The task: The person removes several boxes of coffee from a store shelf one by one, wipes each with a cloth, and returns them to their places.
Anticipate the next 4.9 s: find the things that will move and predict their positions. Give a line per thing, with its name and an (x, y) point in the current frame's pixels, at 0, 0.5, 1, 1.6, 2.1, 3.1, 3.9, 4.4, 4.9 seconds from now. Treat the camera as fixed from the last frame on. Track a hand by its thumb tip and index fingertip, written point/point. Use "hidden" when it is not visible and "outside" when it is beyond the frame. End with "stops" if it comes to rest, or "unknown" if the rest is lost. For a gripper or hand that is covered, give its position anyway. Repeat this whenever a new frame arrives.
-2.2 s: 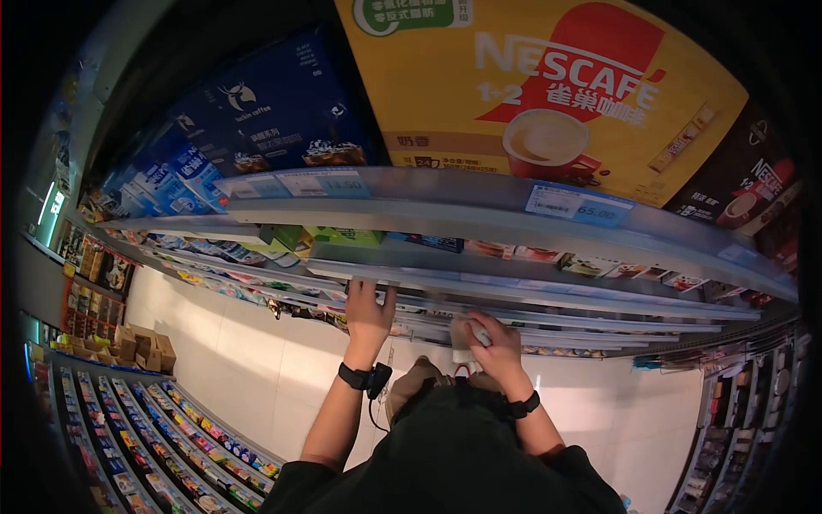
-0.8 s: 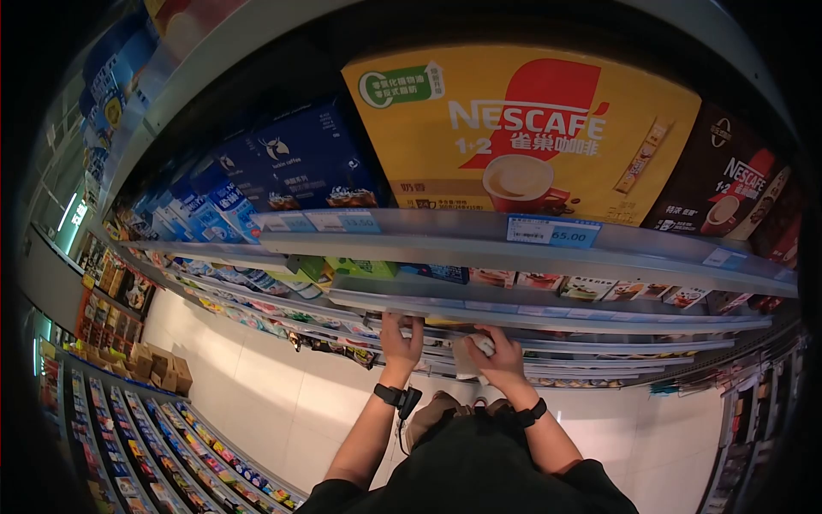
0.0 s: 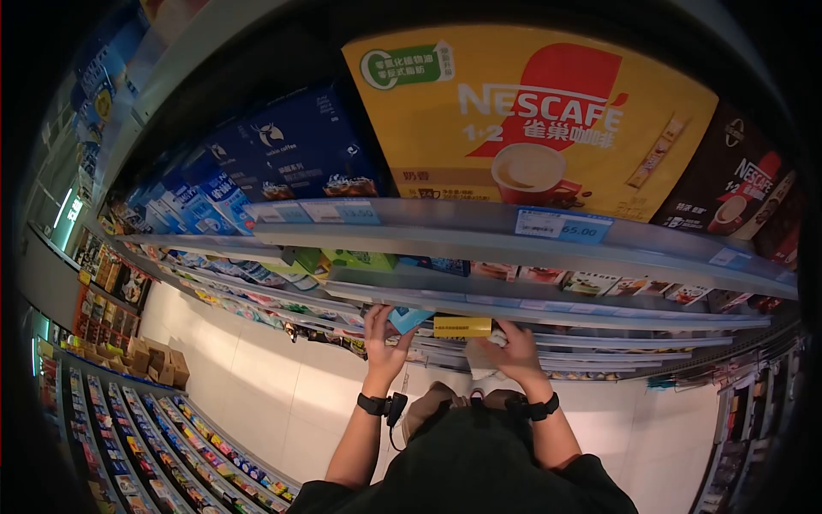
white cloth: (483, 352) (477, 347) (482, 341) (424, 343) (407, 366) (360, 393) outside (305, 478) (282, 487)
light blue coffee box: (408, 319) (404, 335) (374, 377) (377, 391) (369, 394) (320, 433) (294, 486) (291, 513) (271, 509)
yellow coffee box: (462, 326) (454, 318) hidden hidden hidden (450, 312) stops
left hand: (413, 328)/(391, 304) (394, 357)/(386, 337) (368, 406)/(337, 375) (375, 417)/(328, 386) (372, 421)/(322, 398) (301, 464)/(266, 424) (307, 512)/(271, 489) outside/(252, 510) outside/(252, 498)
right hand: (480, 340)/(486, 316) (473, 330)/(478, 315) (478, 334)/(489, 316) (416, 368)/(419, 343) (407, 392)/(397, 357) (353, 409)/(353, 384) outside/(267, 513) (307, 496)/(310, 470) (287, 502)/(280, 483)

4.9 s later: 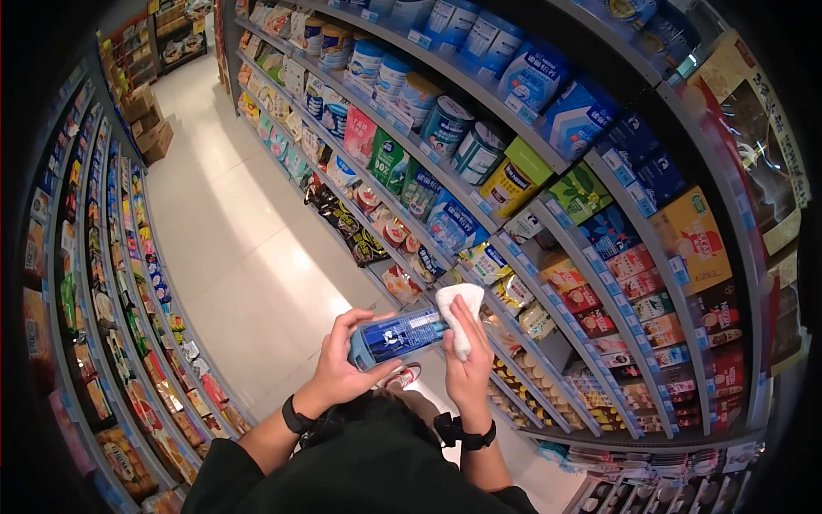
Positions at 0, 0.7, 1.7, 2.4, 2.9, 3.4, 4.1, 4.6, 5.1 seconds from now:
white cloth: (460, 312) (438, 327) (448, 317) (510, 309) (538, 279) (559, 290) (550, 277) (544, 270) (546, 272)
light blue coffee box: (399, 338) (406, 356) (406, 347) (466, 324) (497, 295) (528, 276) (549, 264) (542, 253) hidden
left hand: (397, 367)/(371, 313) (398, 384)/(384, 341) (411, 374)/(398, 316) (471, 350)/(460, 279) (511, 308)/(503, 276) (529, 289)/(541, 262) (546, 256)/(564, 251) (537, 240)/(539, 232) (526, 229)/(527, 208)
right hand: (444, 334)/(452, 308) (459, 325)/(440, 315) (438, 341)/(447, 305) (500, 316)/(497, 301) (535, 290)/(538, 273) (556, 296)/(559, 274) (541, 283)/(552, 265) (546, 265)/(554, 265) (548, 268)/(556, 267)

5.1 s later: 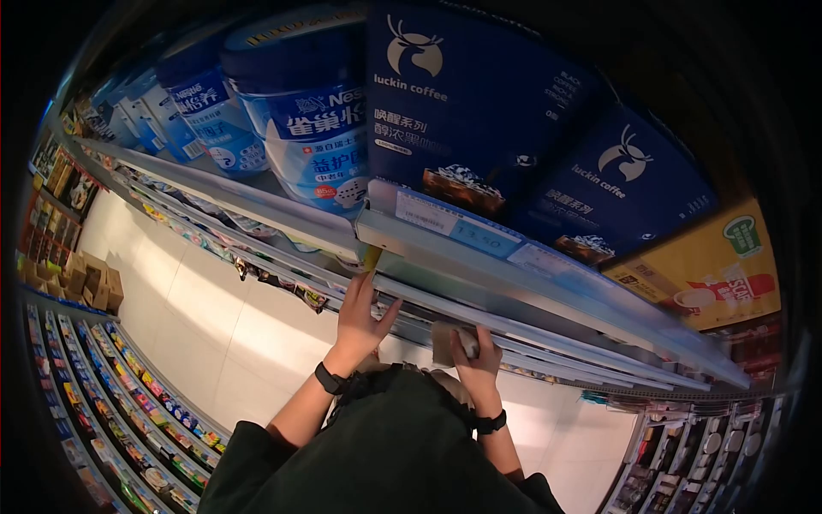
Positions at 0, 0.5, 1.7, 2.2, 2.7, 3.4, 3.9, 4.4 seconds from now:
white cloth: (452, 344) (456, 353) (386, 422) (344, 450) (266, 482) (235, 509) (301, 488) (285, 492)
pale green coffee box: (395, 297) (395, 297) (354, 435) (284, 468) (237, 472) (224, 467) (253, 477) (246, 498)
left hand: (395, 303)/(380, 276) (403, 309)/(373, 282) (365, 435)/(330, 421) (243, 494)/(242, 460) (233, 478)/(219, 444) (208, 465)/(235, 458) (229, 503)/(229, 470) outside/(234, 479)
right hand: (454, 335)/(466, 327) (458, 350)/(469, 333) (387, 442)/(375, 409) (329, 448)/(315, 435) (261, 497)/(255, 469) outside/(228, 505) (278, 484)/(274, 465) (273, 503)/(274, 470)

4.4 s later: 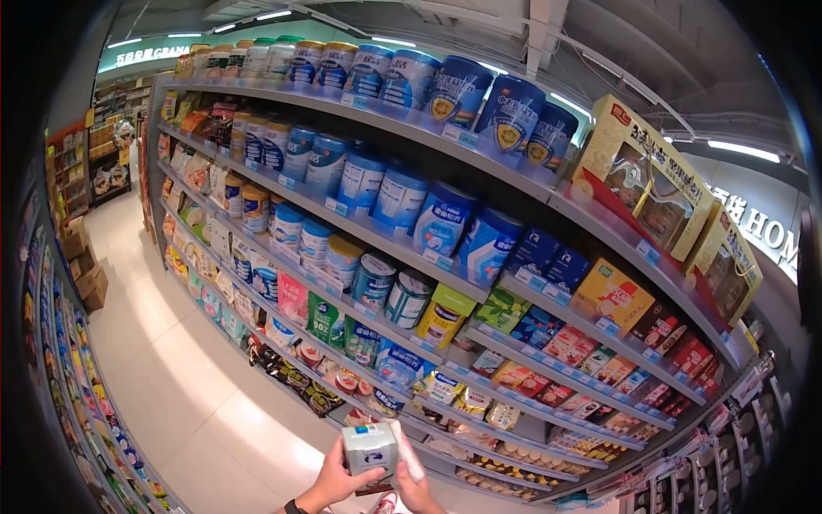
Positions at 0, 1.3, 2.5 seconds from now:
white cloth: (406, 452) (443, 440) (502, 390)
pale green coffee box: (370, 454) (417, 420) (475, 387)
left hand: (381, 470)/(362, 434) (425, 435)/(408, 412) (472, 389)/(471, 372)
right hand: (392, 463)/(392, 438) (439, 436)/(427, 424) (499, 387)/(491, 375)

